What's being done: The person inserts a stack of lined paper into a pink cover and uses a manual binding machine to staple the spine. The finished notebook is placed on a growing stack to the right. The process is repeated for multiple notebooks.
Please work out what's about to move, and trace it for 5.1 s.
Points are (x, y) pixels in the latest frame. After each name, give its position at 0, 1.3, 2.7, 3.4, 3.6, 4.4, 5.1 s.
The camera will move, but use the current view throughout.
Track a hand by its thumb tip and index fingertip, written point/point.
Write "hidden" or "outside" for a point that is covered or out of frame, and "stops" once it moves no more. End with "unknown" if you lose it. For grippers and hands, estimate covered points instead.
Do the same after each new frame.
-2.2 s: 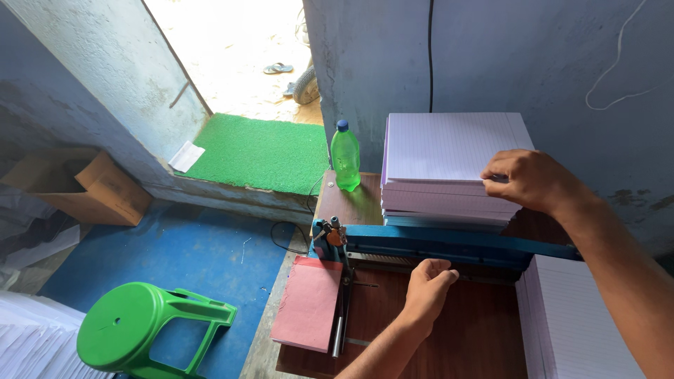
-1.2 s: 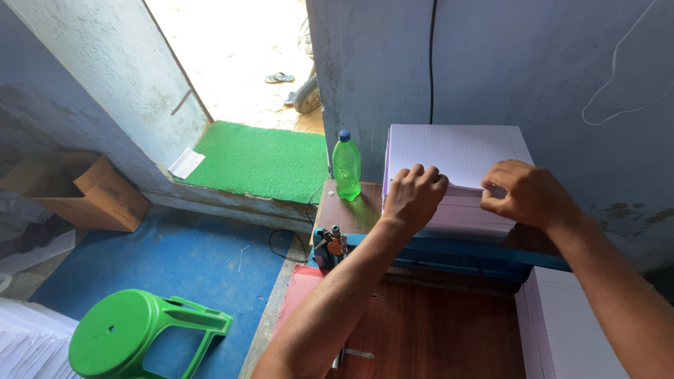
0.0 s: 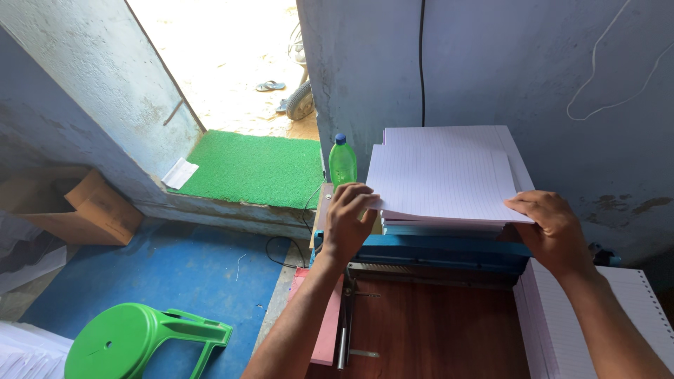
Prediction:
thin bundle of lined paper: (444, 183) (438, 313) (436, 306) (438, 308) (438, 310) (428, 322) (423, 316)
left hand: (375, 206)/(377, 197) (377, 298)/(378, 292) (374, 293)/(376, 281) (374, 296)/(380, 293) (374, 296)/(378, 293) (367, 328)/(372, 317) (362, 338)/(376, 325)
right hand: (512, 217)/(509, 203) (495, 325)/(496, 310) (493, 318)/(484, 310) (505, 328)/(504, 315) (516, 332)/(506, 321) (501, 345)/(499, 339) (484, 339)/(486, 336)

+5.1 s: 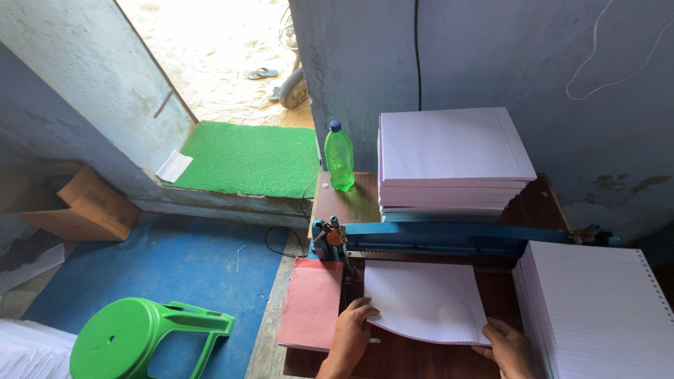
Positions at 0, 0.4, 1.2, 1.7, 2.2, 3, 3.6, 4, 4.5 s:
thin bundle of lined paper: (423, 301) (419, 297) stops
left hand: (363, 325)/(376, 312) (370, 338)/(370, 299) (405, 320)/(409, 329) (398, 327)/(404, 327) (401, 311)/(394, 322) (392, 321)/(398, 323) stops
right hand: (484, 321)/(485, 319) (476, 312)/(477, 310) (470, 313)/(467, 311) (450, 284)/(459, 283) (448, 284)/(457, 277) (442, 280)/(456, 271) (463, 279)/(458, 276) (462, 280)/(466, 275) (462, 280)/(465, 277)

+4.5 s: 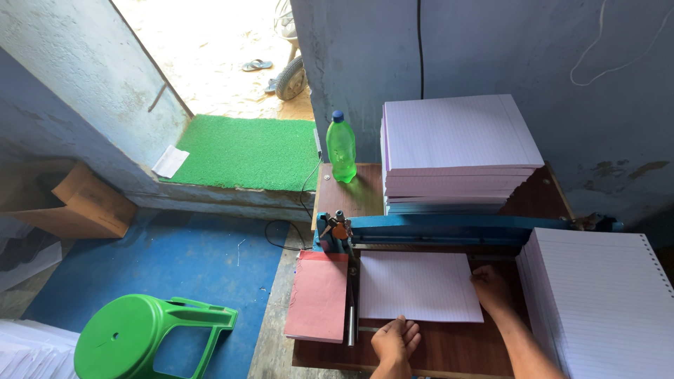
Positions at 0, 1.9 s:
right hand: (466, 269)/(469, 265) (525, 209)/(518, 215)

